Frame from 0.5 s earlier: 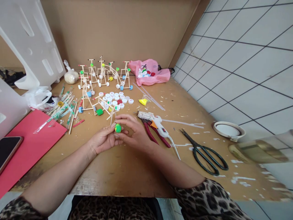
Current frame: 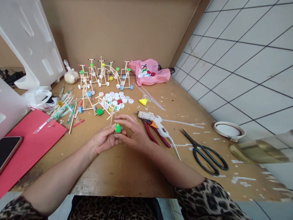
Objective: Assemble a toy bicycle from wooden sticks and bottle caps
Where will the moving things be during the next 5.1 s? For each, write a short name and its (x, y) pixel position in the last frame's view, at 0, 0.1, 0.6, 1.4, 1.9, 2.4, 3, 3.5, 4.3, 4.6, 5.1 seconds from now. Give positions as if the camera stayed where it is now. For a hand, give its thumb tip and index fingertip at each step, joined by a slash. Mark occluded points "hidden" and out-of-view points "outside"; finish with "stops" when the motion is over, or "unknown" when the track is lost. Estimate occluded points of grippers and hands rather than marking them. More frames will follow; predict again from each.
left hand: (117, 126)/(119, 128) (118, 126)/(119, 128) (117, 123)/(119, 126) (118, 123)/(118, 124) (118, 121)/(119, 121) (118, 122)/(121, 121) (120, 122)/(121, 122) (120, 123)/(121, 123) (118, 121)/(120, 121) (119, 121)/(121, 123) (116, 119)/(117, 124)
right hand: (114, 133)/(112, 122) (114, 133)/(112, 123) (115, 131)/(112, 122) (116, 130)/(114, 121) (117, 127)/(114, 118) (118, 124)/(116, 119) (119, 126)/(116, 120) (118, 129)/(116, 122) (116, 129)/(116, 118) (118, 125)/(118, 121) (119, 126)/(115, 120)

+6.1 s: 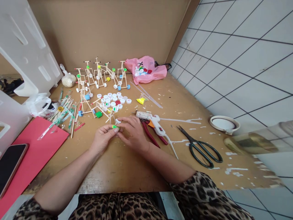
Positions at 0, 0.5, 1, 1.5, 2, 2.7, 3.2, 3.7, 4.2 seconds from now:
left hand: (120, 128)/(118, 129) (116, 125)/(119, 129) (111, 122)/(116, 126) (116, 128)/(115, 121) (116, 128)/(114, 124) (116, 127)/(114, 125) (118, 127)/(115, 123) (118, 132)/(117, 121) (117, 131)/(118, 121)

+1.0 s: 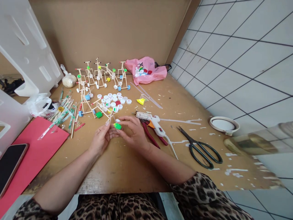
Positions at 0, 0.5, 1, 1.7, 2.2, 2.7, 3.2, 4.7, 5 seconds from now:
left hand: (112, 122)/(117, 126) (116, 128)/(115, 121) (116, 129)/(114, 124) (116, 127)/(114, 125) (118, 128)/(116, 123) (118, 132)/(117, 122) (117, 132)/(118, 122) (121, 129)/(121, 131) (121, 129)/(121, 132)

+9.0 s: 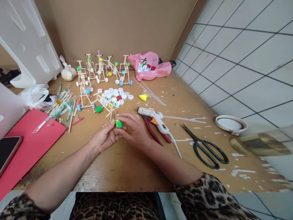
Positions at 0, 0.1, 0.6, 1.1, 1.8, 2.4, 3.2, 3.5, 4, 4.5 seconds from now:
left hand: (119, 119)/(120, 124) (118, 119)/(120, 123) (118, 121)/(119, 124) (121, 122)/(121, 126) (123, 124)/(123, 126) (123, 124)/(121, 127) (120, 121)/(120, 126) stops

